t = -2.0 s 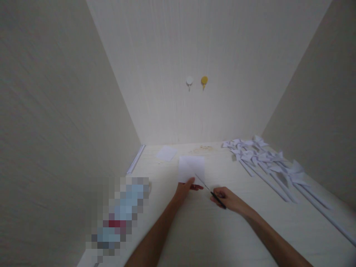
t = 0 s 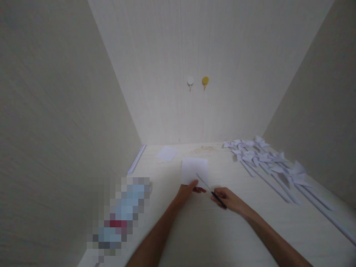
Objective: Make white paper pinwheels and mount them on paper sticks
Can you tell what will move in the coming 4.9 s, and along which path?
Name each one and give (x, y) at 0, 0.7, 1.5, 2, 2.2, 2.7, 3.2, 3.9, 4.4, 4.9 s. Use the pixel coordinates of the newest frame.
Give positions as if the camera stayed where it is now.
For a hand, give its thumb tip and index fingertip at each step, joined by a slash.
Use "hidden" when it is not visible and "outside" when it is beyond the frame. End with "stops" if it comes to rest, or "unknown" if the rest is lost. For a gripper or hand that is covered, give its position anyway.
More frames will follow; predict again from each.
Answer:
white paper square: (195, 171) (195, 172) (194, 170) (179, 163) (185, 162) (193, 170) (192, 170) (197, 169) (190, 167) (190, 164)
black-handled scissors: (212, 193) (212, 193) (212, 192) (211, 193) (213, 186) (214, 182) (213, 183) (215, 183) (211, 185) (211, 187)
left hand: (199, 180)/(201, 187) (199, 180)/(202, 188) (197, 178)/(197, 180) (184, 171)/(185, 171) (184, 171)/(184, 177) (188, 172)/(189, 175) (186, 172)/(185, 178) (196, 179)/(194, 174) (193, 175)/(189, 179) (192, 173)/(193, 182)
right hand: (210, 199)/(220, 202) (209, 199)/(220, 203) (209, 199)/(220, 202) (209, 201)/(220, 201) (210, 192)/(219, 196) (212, 186)/(217, 192) (211, 187)/(217, 194) (212, 184)/(216, 191) (211, 187)/(217, 195) (210, 191)/(215, 198)

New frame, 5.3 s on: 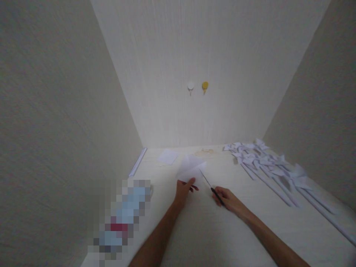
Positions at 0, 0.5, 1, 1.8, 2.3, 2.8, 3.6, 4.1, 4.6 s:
white paper square: (191, 168) (187, 168) (183, 166) (186, 167) stops
right hand: (212, 192)/(217, 200) (212, 193)/(217, 200) (210, 197)/(218, 203) stops

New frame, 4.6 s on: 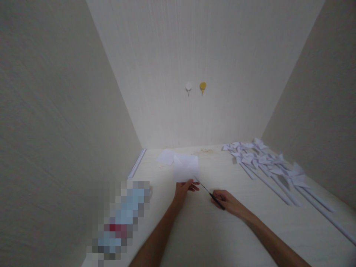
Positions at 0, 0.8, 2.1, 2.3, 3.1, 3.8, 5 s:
white paper square: (186, 168) (186, 168) (187, 170) (188, 169) (190, 171) stops

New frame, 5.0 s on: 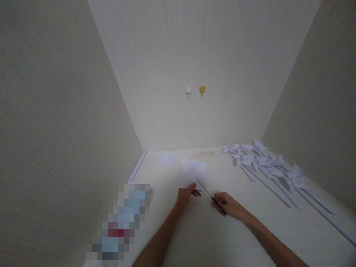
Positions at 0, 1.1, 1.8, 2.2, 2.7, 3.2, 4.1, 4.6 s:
white paper square: (193, 174) (195, 175) (195, 175) (195, 175) (195, 175) (185, 170) (192, 174) (194, 175)
black-handled scissors: (212, 198) (213, 197) (212, 197) (212, 197) (212, 197) (212, 198) (213, 187) (213, 187)
left hand: (196, 183)/(200, 191) (197, 184)/(202, 193) (198, 185)/(203, 194) (197, 184)/(202, 194) (198, 184)/(199, 191) (189, 178)/(190, 180) (191, 182)/(189, 185) (193, 183)/(191, 185)
right hand: (210, 205)/(220, 208) (210, 204)/(220, 207) (210, 203)/(221, 207) (210, 203)/(221, 208) (209, 203)/(220, 207) (210, 207)/(221, 207) (211, 192)/(216, 199) (212, 190)/(214, 196)

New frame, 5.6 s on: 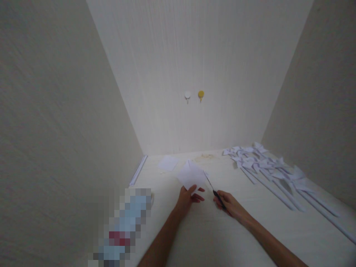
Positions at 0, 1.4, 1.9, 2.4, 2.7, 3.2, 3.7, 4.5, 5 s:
black-handled scissors: (214, 192) (211, 199) stops
left hand: (197, 185)/(199, 185) (194, 184)/(196, 184) (191, 183)/(194, 188) stops
right hand: (213, 195)/(218, 203) (212, 207)/(219, 209) stops

